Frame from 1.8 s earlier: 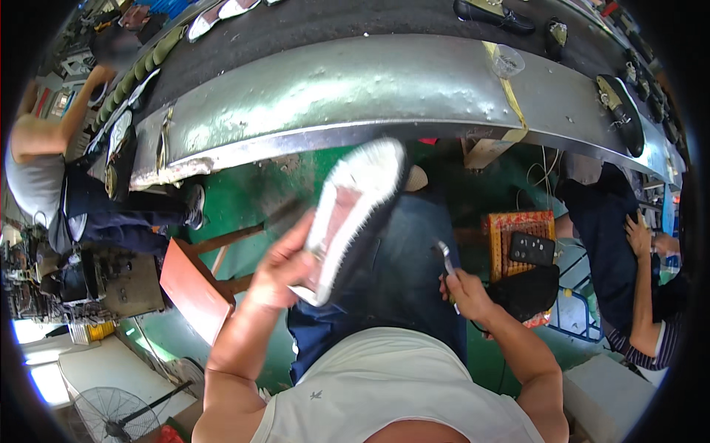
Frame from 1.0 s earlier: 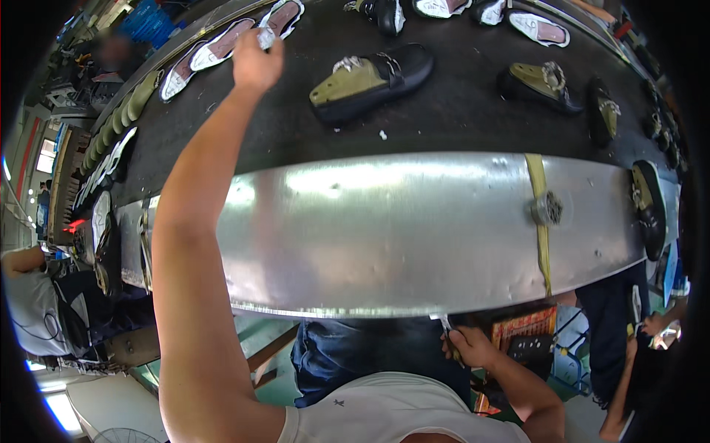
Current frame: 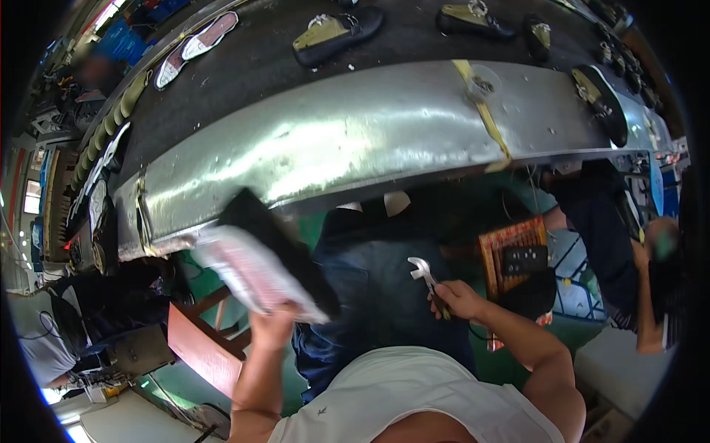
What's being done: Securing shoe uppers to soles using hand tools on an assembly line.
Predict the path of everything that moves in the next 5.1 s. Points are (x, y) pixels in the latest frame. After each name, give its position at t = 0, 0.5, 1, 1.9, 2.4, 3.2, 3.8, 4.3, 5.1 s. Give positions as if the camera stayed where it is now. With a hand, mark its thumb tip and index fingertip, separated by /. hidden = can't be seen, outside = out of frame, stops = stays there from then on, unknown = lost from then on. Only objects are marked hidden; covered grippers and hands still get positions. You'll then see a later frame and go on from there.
black shoe on green last: (266, 260) (399, 309) (399, 323) (397, 294) (403, 318) (406, 317) (399, 313) (400, 310) (405, 307)
metal lasting pliers: (428, 281) (448, 288) (444, 274) (427, 240) (438, 288) (422, 315) (419, 291) (409, 272) (424, 295)
left hand: (286, 306)/(278, 272) (406, 267)/(395, 260) (403, 334)/(388, 290) (395, 302)/(381, 263) (390, 320)/(398, 299) (378, 306)/(394, 293) (382, 303)/(377, 283) (396, 306)/(397, 280) (400, 338)/(381, 291)
right hand: (436, 285)/(431, 300) (443, 308)/(439, 302) (430, 309)/(428, 291) (400, 295)/(419, 248) (424, 312)/(426, 292) (445, 326)/(448, 315) (443, 312)/(437, 282) (420, 284)/(431, 278) (433, 313)/(441, 313)

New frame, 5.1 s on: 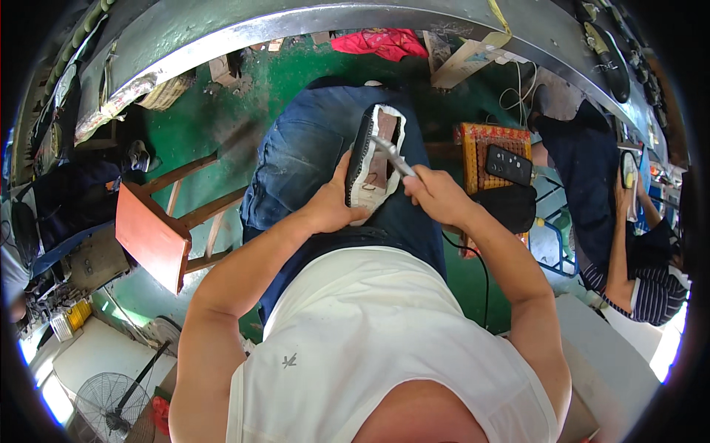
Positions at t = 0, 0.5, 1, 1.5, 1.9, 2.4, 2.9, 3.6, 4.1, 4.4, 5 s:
black shoe on green last: (375, 162) (360, 160) (374, 168) (370, 161) (375, 166) (372, 168) (375, 169) (376, 166) (325, 119) outside outside
metal lasting pliers: (397, 162) (430, 155) (403, 166) (396, 162) (413, 175) (416, 135) (408, 192) (419, 177) (447, 95) (433, 7) outside
left hand: (364, 209)/(348, 152) (375, 87)/(363, 98) (350, 141)/(357, 138) (361, 138)/(349, 130) (376, 139)/(371, 133) (379, 148)/(363, 143) (386, 150)/(370, 141) (376, 215)/(342, 158) (309, 154)/(307, 108) outside outside
right hand: (406, 182)/(413, 190) (430, 178)/(425, 171) (419, 190)/(424, 178) (396, 187)/(406, 197) (417, 189)/(408, 198) (419, 158)/(431, 162) (420, 207)/(423, 200) (431, 191)/(433, 203) (450, 118)/(452, 118) (443, 27)/(458, 3) (431, 136)/(434, 125)

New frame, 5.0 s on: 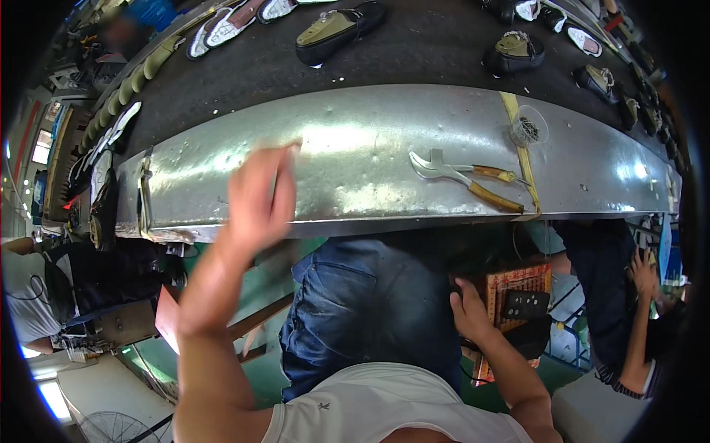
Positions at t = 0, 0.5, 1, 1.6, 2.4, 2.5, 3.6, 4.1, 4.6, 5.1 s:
left hand: (281, 162)/(301, 139) (294, 275)/(309, 280) (244, 261)/(247, 263) (245, 328)/(243, 325) (334, 414)/(336, 410) (333, 415)/(334, 411) (320, 416)/(321, 414) (282, 342)/(282, 336) (243, 309)/(234, 299) (280, 302)/(279, 304)
right hand: (450, 297)/(454, 281) (441, 316)/(432, 324) (456, 299)/(455, 303) (483, 344)/(493, 348) (425, 420)/(423, 412) (424, 422)/(422, 414) (422, 414)/(425, 410) (459, 365)/(462, 361) (448, 335)/(462, 310) (447, 318)/(455, 291)

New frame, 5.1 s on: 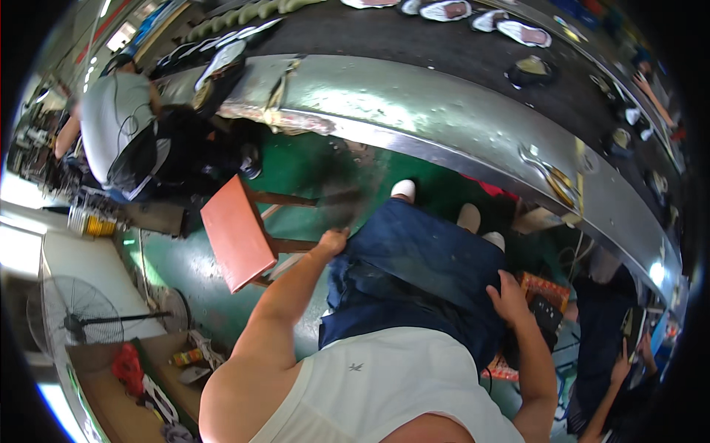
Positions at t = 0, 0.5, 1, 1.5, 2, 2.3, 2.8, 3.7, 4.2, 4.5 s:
left hand: (347, 233)/(340, 238) (339, 305)/(338, 316) (354, 284)/(357, 298) (318, 218)/(332, 228) (331, 229)/(335, 233) (345, 260)/(352, 278) (362, 304)/(373, 321) (345, 244)/(355, 253) (318, 271)/(306, 262) (340, 161)/(340, 158)
right hand: (488, 290)/(499, 272) (479, 305)/(495, 279) (473, 307)/(490, 285) (476, 316)/(492, 297) (481, 317)/(492, 306) (480, 321)/(492, 311) (501, 338)/(499, 336) (481, 331)/(490, 328) (481, 342)/(494, 340) (540, 246)/(553, 228)

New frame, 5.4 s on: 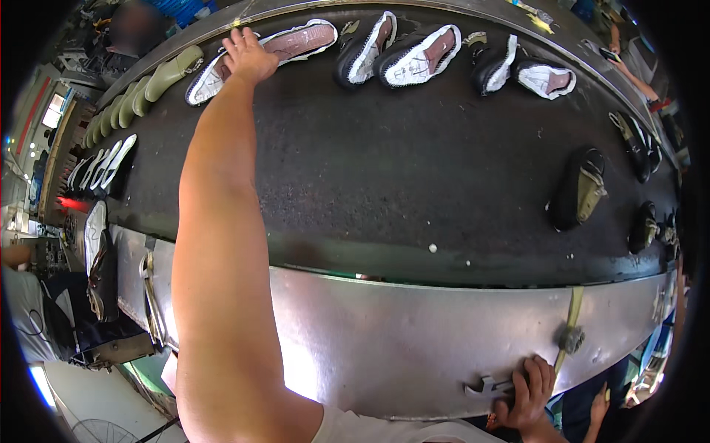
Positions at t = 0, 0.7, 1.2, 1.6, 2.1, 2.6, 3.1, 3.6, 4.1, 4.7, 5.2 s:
metal lasting pliers: (496, 388) (487, 388) (476, 373) (478, 403) (452, 433) outside outside outside outside (419, 438) (425, 437)
black shoe with white edging: (294, 42) (244, 70) (209, 324) (257, 420) outside outside outside outside outside outside outside
black shoe with white edging: (211, 78) (216, 62) (164, 252) (187, 346) (206, 363) stops
left hand: (274, 52)/(240, 33) (230, 92)/(205, 89) (185, 267)/(166, 248) (261, 345)/(218, 304) (308, 414)/(274, 351) outside outside outside outside/(392, 425) (378, 421)/(381, 417) outside/(391, 427)
right hand: (500, 400)/(518, 375) (495, 396)/(512, 372) (485, 379)/(507, 358) (477, 411)/(492, 400) outside/(442, 436) outside outside outside outside (397, 441)/(408, 433) outside/(414, 436)

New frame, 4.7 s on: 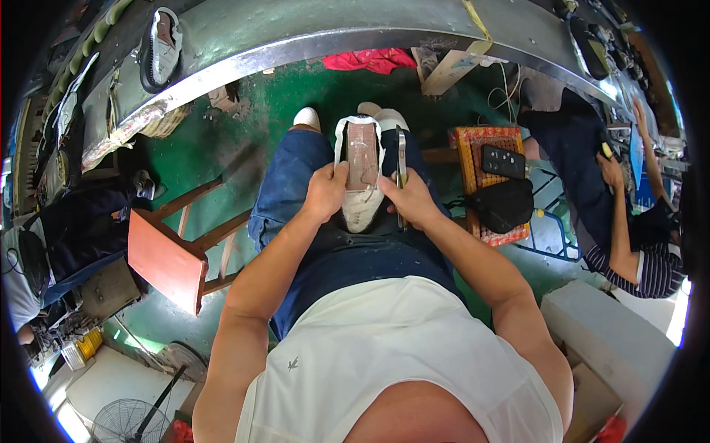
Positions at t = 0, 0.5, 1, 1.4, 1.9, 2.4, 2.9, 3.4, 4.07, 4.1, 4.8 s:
metal lasting pliers: (401, 172) (408, 169) (395, 194) (378, 201) (399, 165) (392, 135) (399, 174) (434, 179) (387, 172) (390, 170) (395, 175)
black shoe with white edging: (361, 172) (371, 176) (380, 175) (368, 162) (373, 161) (371, 162) (375, 165) (361, 141) (371, 176) (372, 177) (372, 170)
left hand: (345, 163)/(351, 172) (354, 197)/(364, 176) (370, 215)/(349, 175) (335, 169)/(343, 166) (366, 178)/(359, 152) (370, 181)/(374, 156) (369, 203)/(346, 156) (377, 124)/(363, 78) (346, 159)/(356, 155) (346, 160)/(356, 156) (364, 158)/(355, 144)
right hand: (375, 181)/(389, 184) (399, 190)/(397, 182) (428, 208)/(420, 185) (393, 221)/(397, 213) (415, 178)/(417, 165) (402, 151)/(413, 153) (409, 191)/(418, 197) (426, 204)/(424, 191) (420, 197)/(419, 182) (417, 194)/(420, 182) (404, 196)/(412, 199)

